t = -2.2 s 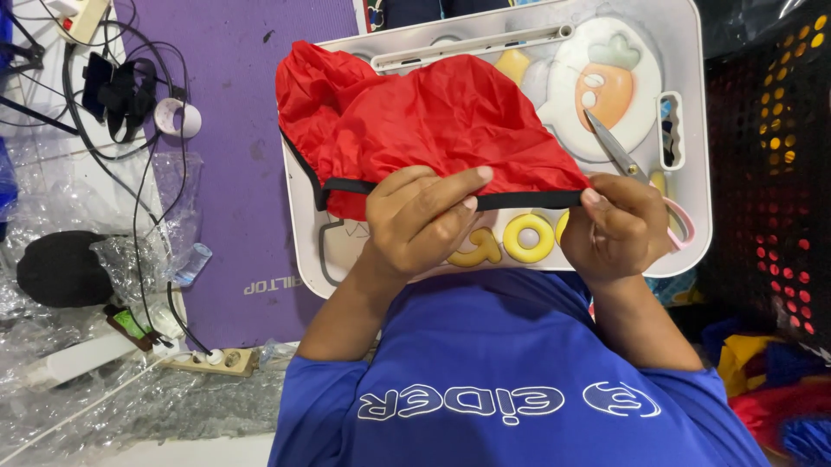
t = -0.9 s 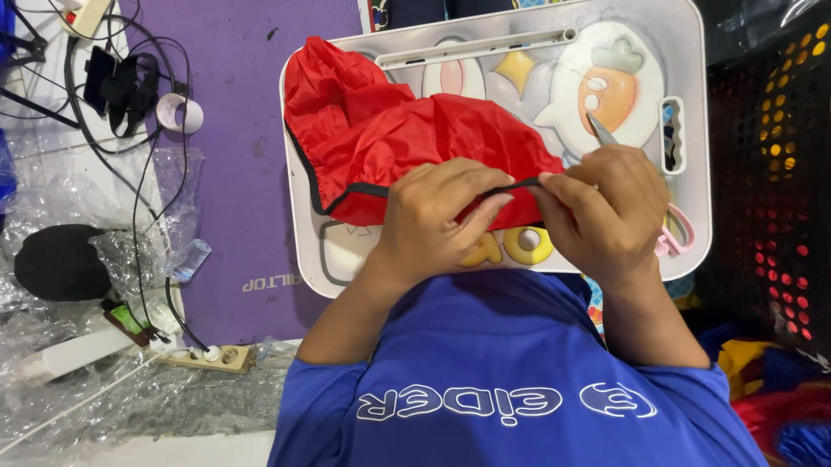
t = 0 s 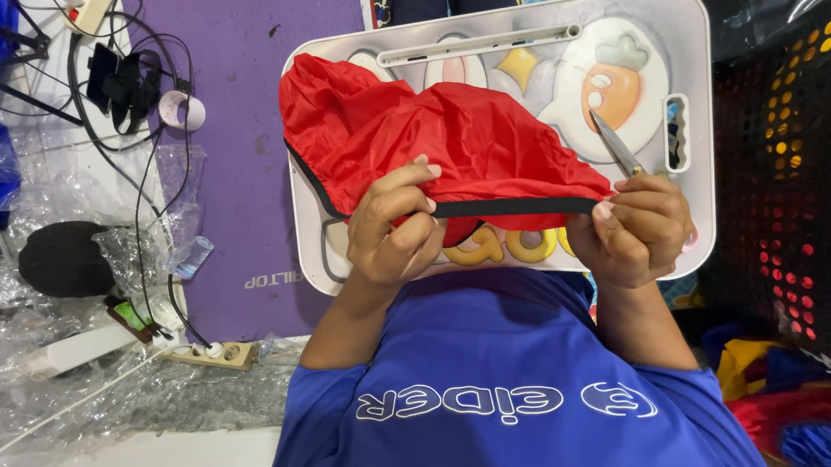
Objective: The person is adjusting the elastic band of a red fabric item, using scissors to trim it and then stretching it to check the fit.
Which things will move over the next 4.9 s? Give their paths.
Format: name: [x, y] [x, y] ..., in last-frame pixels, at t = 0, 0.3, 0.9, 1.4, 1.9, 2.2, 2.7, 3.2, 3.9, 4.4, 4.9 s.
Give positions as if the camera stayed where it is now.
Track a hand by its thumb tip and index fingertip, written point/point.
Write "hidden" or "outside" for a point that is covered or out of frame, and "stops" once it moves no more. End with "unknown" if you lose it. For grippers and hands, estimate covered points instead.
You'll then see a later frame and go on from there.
red fabric cover with black elastic trim: [435, 143] [438, 140] [446, 141] [457, 144] [456, 144] [453, 142] [462, 169] [459, 168] [479, 168] stops
left hand: [432, 193]/[423, 225] [433, 198]/[442, 221] [450, 188]/[456, 205] [411, 173]/[428, 192] [398, 169]/[403, 187] [423, 155]/[420, 149] [386, 158]/[403, 169] [411, 170]/[421, 170] [441, 172]/[431, 174] [429, 189]/[413, 194] [427, 165]/[431, 155]
right hand: [593, 193]/[599, 221] [596, 195]/[602, 222] [588, 173]/[583, 189] [620, 163]/[612, 190] [645, 168]/[637, 170] [601, 151]/[601, 145] [621, 134]/[619, 149] [594, 131]/[591, 141] [594, 154]/[589, 171] [624, 174]/[617, 188] [635, 156]/[628, 167]

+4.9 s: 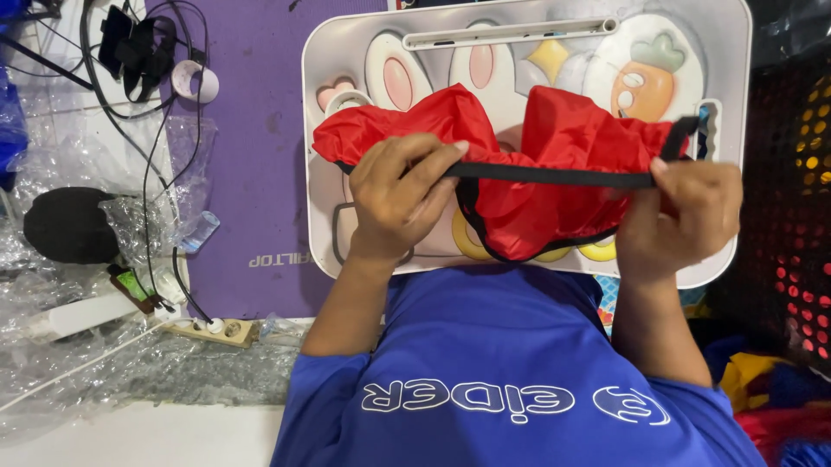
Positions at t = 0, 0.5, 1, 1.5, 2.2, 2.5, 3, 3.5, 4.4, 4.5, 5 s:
red fabric cover with black elastic trim: [506, 165] [526, 191] [534, 197] [542, 198] [544, 199] [544, 196] [543, 179] [535, 180] [519, 189] [512, 187] [500, 188]
left hand: [453, 156]/[459, 146] [449, 155]/[474, 168] [503, 166]/[492, 194] [516, 184]/[537, 191] [523, 188]/[535, 183] [532, 200]/[539, 181] [528, 204]/[519, 214] [483, 175]/[480, 199] [439, 155]/[445, 160] [394, 136]/[409, 131] [360, 134]/[366, 146]
right hand: [666, 161]/[660, 173] [602, 150]/[597, 165] [567, 188]/[575, 162] [547, 175]/[543, 173] [550, 178]/[547, 190] [559, 177]/[546, 190] [568, 181]/[569, 197] [579, 197]/[573, 216] [599, 157]/[581, 156] [618, 154]/[618, 163] [637, 127]/[652, 149]

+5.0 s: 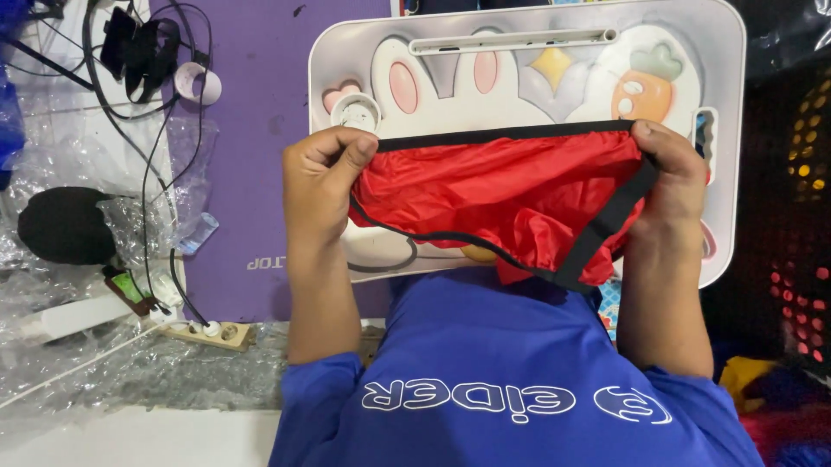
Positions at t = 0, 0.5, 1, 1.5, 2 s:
red fabric cover with black elastic trim: [506, 192] [462, 155] [443, 183] [459, 109] outside
left hand: [371, 137]/[376, 149] [273, 92]/[265, 65] [248, 135]/[269, 104] [134, 122]/[142, 78] unknown
right hand: [638, 135]/[653, 157] [676, 135]/[687, 110] [644, 210]/[680, 171] [768, 158]/[772, 131] [770, 88]/[763, 62]

